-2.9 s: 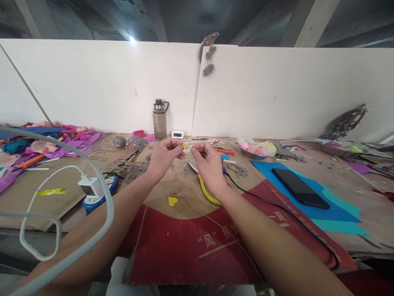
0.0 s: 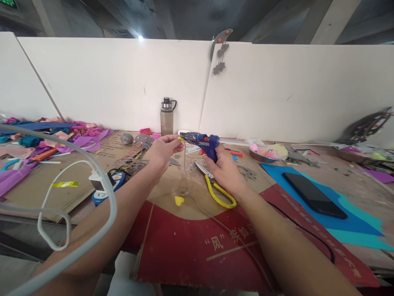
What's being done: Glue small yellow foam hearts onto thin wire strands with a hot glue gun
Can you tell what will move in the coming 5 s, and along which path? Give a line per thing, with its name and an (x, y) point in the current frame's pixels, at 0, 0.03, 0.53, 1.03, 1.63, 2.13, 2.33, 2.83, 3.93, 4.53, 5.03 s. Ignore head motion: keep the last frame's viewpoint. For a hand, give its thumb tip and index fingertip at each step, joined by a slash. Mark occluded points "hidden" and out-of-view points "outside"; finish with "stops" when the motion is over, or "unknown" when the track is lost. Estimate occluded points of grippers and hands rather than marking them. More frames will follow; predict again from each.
small yellow foam heart on a thin wire: (181, 140) (181, 140) (180, 138) (181, 138) (184, 141) (191, 144) (194, 147) (200, 153) (201, 155) (200, 157) (199, 153)
blue hot glue gun: (204, 142) (204, 142) (201, 146) (201, 146) (224, 141) (226, 158) (236, 159) stops
left hand: (184, 139)/(181, 140) (185, 139)/(181, 140) (185, 138)/(181, 139) (185, 138)/(182, 139) (186, 137)/(184, 140) (190, 141)/(190, 144) (194, 144)/(193, 148) (202, 150)/(200, 151) (203, 152)/(200, 154) (205, 152)/(202, 155) (200, 149)/(198, 152)
right hand: (206, 156)/(202, 148) (206, 155)/(202, 148) (206, 156)/(199, 145) (206, 157)/(199, 141) (218, 152)/(222, 149) (223, 159)/(230, 162) (217, 148)/(218, 153) (203, 149)/(204, 152) stops

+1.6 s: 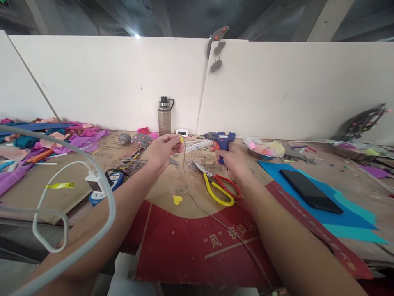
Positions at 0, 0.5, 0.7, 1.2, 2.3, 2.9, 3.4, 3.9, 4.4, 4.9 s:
small yellow foam heart on a thin wire: (181, 140) (188, 143) (191, 146) (197, 152) (198, 154) (198, 156) (196, 151) (196, 150) stops
blue hot glue gun: (222, 140) (224, 156) (233, 158) stops
left hand: (184, 136)/(182, 139) (187, 140)/(187, 143) (191, 143)/(191, 147) (199, 149)/(197, 149) (200, 151)/(197, 152) (202, 150)/(199, 154) (197, 148)/(195, 151) (197, 145)/(195, 149) (201, 151)/(198, 151) (201, 148)/(197, 147)
right hand: (216, 151)/(219, 147) (221, 158)/(227, 160) (215, 147)/(216, 151) (200, 148)/(201, 151) (200, 150)/(200, 154) (199, 149)/(200, 153) (199, 150)/(199, 152) (199, 152)/(200, 149) (202, 151)/(201, 153) (203, 150)/(204, 152)

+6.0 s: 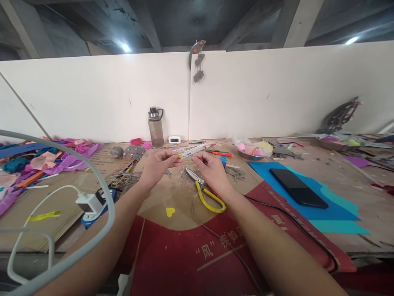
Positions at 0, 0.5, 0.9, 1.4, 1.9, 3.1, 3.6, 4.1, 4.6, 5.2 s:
small yellow foam heart on a thin wire: (180, 156) (146, 145) (137, 142) (132, 142) (161, 146) (165, 145) (165, 146) (162, 144) (166, 146) (166, 145)
blue hot glue gun: (222, 162) (222, 162) (222, 162) (211, 163) (214, 162) (190, 150) stops
left hand: (179, 155)/(178, 156) (146, 143)/(145, 145) (138, 142)/(137, 145) (133, 140)/(132, 143) (160, 145)/(161, 145) (165, 146)/(165, 147) (166, 146)/(166, 148) (162, 145)/(162, 146) (166, 146)/(166, 148) (165, 146)/(166, 147)
right hand: (194, 158)/(194, 164) (196, 155)/(196, 162) (196, 176)/(198, 182) (209, 161)/(214, 170) (214, 167)/(215, 168) (192, 165)/(191, 156) (191, 165)/(190, 158) stops

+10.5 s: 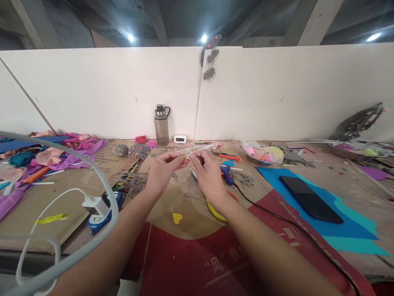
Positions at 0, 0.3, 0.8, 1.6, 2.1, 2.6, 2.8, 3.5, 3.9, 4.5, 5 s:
left hand: (185, 156)/(184, 156) (185, 156)/(184, 156) (187, 158)/(186, 157) (184, 156)/(183, 159) (187, 158)/(187, 160) (184, 165)/(187, 165) (182, 162)/(182, 163) (186, 161)/(185, 163) (191, 164)/(191, 163) (184, 159)/(184, 162) (187, 160)/(186, 162)
right hand: (193, 155)/(191, 161) (192, 157)/(191, 159) (193, 156)/(192, 160) (189, 158)/(189, 164) (192, 160)/(191, 163) (191, 163)/(190, 165) (191, 164)/(190, 164) (190, 161)/(189, 163) (194, 165)/(192, 165) (189, 164)/(190, 169) (190, 161)/(193, 169)

